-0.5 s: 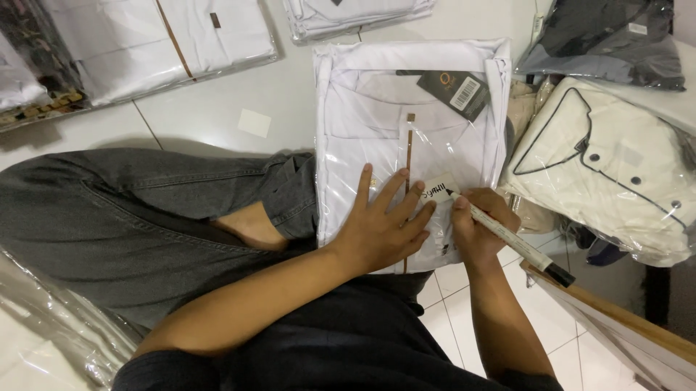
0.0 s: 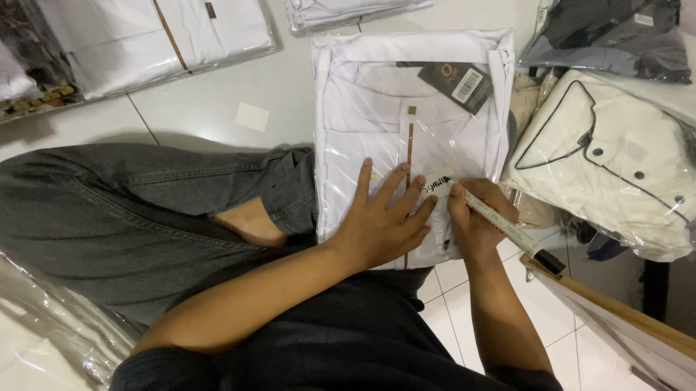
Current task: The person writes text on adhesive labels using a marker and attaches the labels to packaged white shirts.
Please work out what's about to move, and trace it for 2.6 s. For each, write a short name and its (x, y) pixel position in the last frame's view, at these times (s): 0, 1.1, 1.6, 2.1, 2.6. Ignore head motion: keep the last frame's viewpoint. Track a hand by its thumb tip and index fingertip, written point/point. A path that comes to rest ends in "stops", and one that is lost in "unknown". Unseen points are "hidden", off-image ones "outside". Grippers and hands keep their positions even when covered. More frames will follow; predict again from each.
white marker with black cap: (507, 227) (514, 241) (508, 245) stops
left hand: (429, 217)/(434, 195) (430, 233)/(439, 192) stops
right hand: (458, 183)/(464, 199) (455, 201)/(471, 196) (454, 209)/(471, 211) (452, 208)/(467, 211) (452, 203)/(460, 210)

